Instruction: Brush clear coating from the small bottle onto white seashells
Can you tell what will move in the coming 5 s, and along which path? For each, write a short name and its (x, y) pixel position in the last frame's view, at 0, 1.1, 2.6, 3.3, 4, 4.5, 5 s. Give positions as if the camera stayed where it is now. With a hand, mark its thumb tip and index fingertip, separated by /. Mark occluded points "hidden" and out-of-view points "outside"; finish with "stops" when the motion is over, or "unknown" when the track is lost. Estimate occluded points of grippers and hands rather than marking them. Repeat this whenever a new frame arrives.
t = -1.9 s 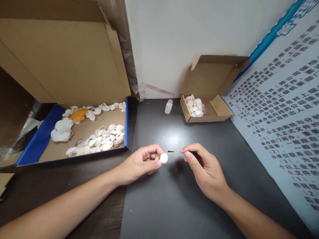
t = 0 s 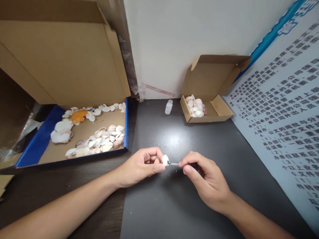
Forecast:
applicator brush with black cap: (185, 165) (184, 164) (185, 160) (185, 164) (186, 161) (184, 165) (186, 158)
right hand: (183, 167)/(180, 171) (184, 165)/(181, 170) (183, 161)/(183, 167) (183, 163)/(182, 170) (184, 161)/(183, 169) (183, 165)/(181, 172) (186, 159)/(185, 166)

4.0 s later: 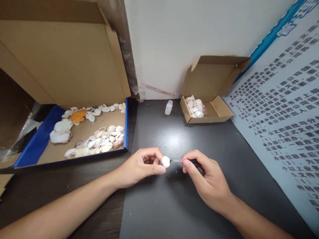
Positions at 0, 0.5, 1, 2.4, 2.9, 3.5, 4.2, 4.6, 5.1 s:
small white seashell: (166, 161) (166, 161) (165, 158) (163, 154) stops
left hand: (169, 170)/(161, 168) (170, 170)/(162, 168) (167, 163)/(162, 163) (165, 159)/(162, 159) stops
right hand: (185, 161)/(183, 169) (183, 166)/(181, 173) (186, 159)/(185, 166) (188, 168)/(183, 169) (185, 170)/(181, 171) (181, 169)/(179, 169) (184, 164)/(181, 164) (183, 173)/(177, 167) (182, 169)/(177, 165)

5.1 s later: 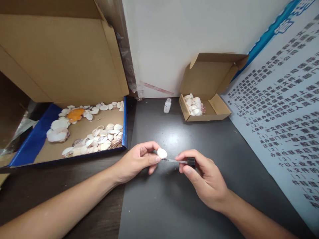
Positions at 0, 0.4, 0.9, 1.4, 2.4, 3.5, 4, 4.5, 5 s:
right hand: (180, 166)/(175, 162) (179, 167)/(173, 161) (177, 166)/(172, 162) (178, 163)/(173, 159) (181, 159)/(176, 156) (178, 165)/(174, 160) (177, 167)/(173, 162) (177, 164)/(173, 156) (177, 164)/(174, 162)

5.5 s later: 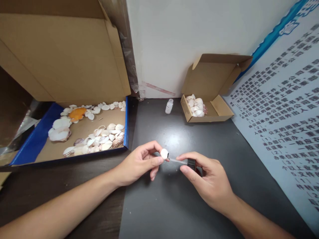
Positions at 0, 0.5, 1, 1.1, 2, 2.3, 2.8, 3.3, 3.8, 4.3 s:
left hand: (167, 159)/(163, 158) (165, 159)/(159, 159) (165, 158)/(159, 159) (165, 157)/(159, 158) (168, 161)/(161, 165) (167, 160)/(161, 164) (165, 158)/(161, 162) (165, 157)/(160, 162) (164, 157)/(161, 161) (163, 157)/(162, 158)
right hand: (180, 166)/(177, 163) (181, 164)/(178, 161) (184, 163)/(181, 163) (184, 162)/(181, 163) (181, 168)/(178, 166) (179, 168)/(177, 166) (176, 171)/(173, 168) (180, 169)/(178, 167) (180, 166)/(178, 165) (185, 153)/(186, 161)

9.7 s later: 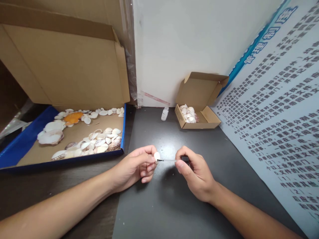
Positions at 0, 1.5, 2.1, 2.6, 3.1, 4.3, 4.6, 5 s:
right hand: (174, 161)/(179, 168) (174, 161)/(179, 168) (174, 157)/(181, 166) (175, 158)/(179, 165) (172, 159)/(178, 166) (174, 158)/(180, 167) (177, 153)/(182, 163) (174, 160)/(182, 170)

